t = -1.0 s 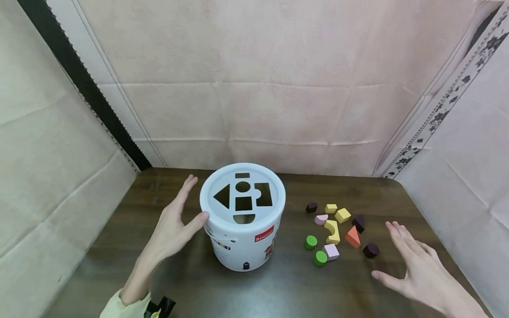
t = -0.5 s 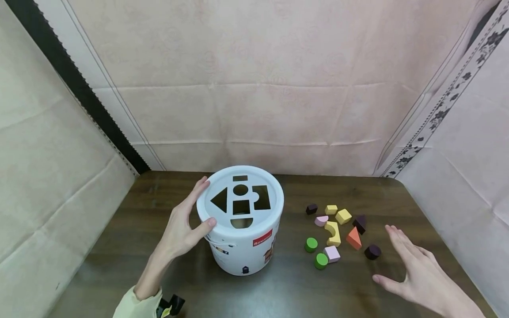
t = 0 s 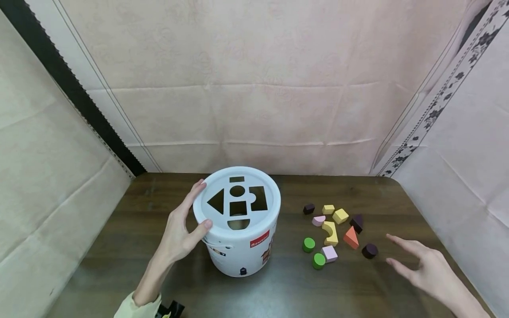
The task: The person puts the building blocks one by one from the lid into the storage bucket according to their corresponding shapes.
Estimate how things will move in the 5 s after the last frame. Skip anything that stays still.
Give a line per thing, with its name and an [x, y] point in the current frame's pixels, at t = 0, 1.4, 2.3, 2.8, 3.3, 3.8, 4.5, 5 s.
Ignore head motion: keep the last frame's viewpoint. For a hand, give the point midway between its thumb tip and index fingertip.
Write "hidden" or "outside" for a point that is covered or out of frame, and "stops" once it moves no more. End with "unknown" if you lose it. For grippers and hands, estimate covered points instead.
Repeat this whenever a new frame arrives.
dark purple cylinder block: [370, 251] [369, 250] [369, 246] [354, 229] [327, 210] [310, 197] [267, 184] [244, 184]
right hand: [382, 248] [370, 247] [368, 244] [353, 230] [328, 210] [310, 196] [265, 185] [244, 183]

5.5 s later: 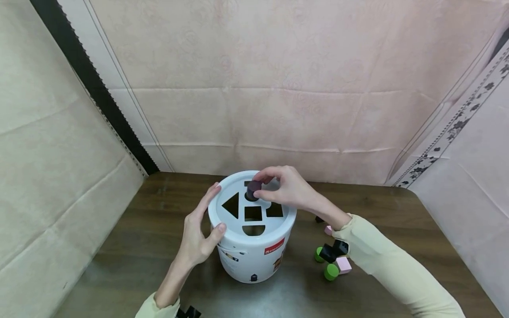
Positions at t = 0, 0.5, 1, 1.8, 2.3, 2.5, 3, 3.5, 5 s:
dark purple triangular block: [372, 234] [372, 234] [372, 234] [372, 234] [372, 234] [372, 234] [372, 234] [373, 234] [366, 217]
right hand: [254, 189] [254, 188] [312, 180] [380, 219] [383, 231] [380, 233] [374, 233] [373, 233] [366, 216]

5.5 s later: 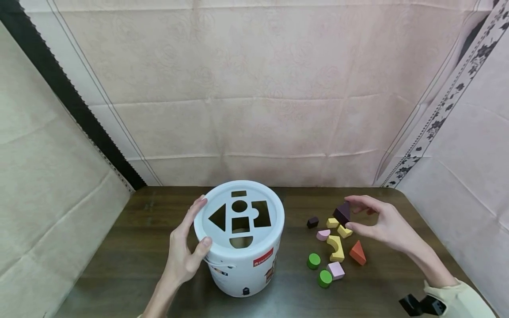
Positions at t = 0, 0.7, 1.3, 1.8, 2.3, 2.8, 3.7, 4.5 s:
dark purple triangular block: [343, 213] [315, 206] [275, 204] [248, 204] [229, 207] [219, 211] hidden hidden
right hand: [344, 212] [317, 206] [278, 205] [252, 204] [232, 207] [221, 213] [290, 189] [363, 236]

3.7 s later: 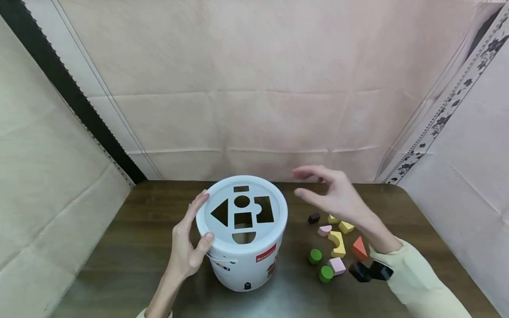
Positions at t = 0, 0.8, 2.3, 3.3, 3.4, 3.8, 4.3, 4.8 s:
orange triangular block: [359, 248] [359, 248] [361, 246] [354, 223] [352, 220] [342, 209] [322, 206] [298, 206]
right hand: [292, 186] [364, 233] [363, 244] [354, 221] [351, 217] [343, 207] [323, 202] [300, 203]

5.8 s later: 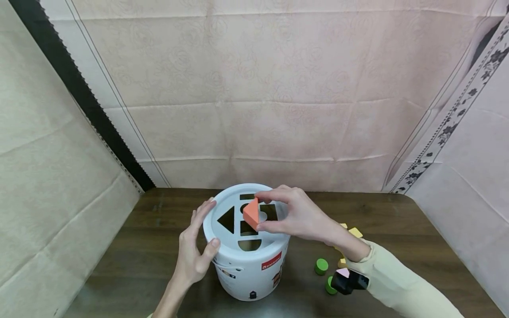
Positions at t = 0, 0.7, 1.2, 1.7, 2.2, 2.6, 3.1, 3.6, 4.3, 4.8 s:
orange triangular block: [251, 214] [231, 214] [227, 216] hidden hidden hidden hidden hidden hidden hidden
right hand: [255, 213] [233, 213] [228, 217] [242, 207] [303, 207] [340, 220] [363, 229] [365, 232] [359, 233] [357, 233]

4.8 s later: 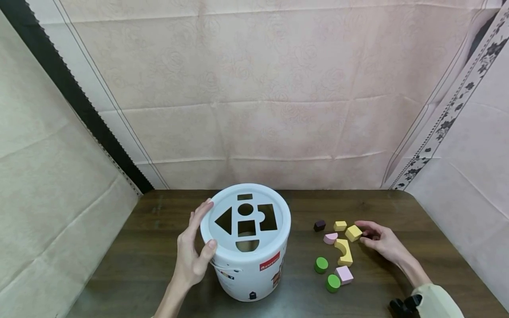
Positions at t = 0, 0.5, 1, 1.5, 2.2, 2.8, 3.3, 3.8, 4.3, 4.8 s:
yellow cube block: [353, 233] [353, 234] [353, 236] [355, 233] [347, 228] [337, 222] [324, 215] [308, 209] [281, 212] [257, 219]
right hand: [356, 231] [354, 232] [355, 233] [357, 232] [349, 227] [339, 222] [328, 214] [312, 208] [286, 210] [261, 218]

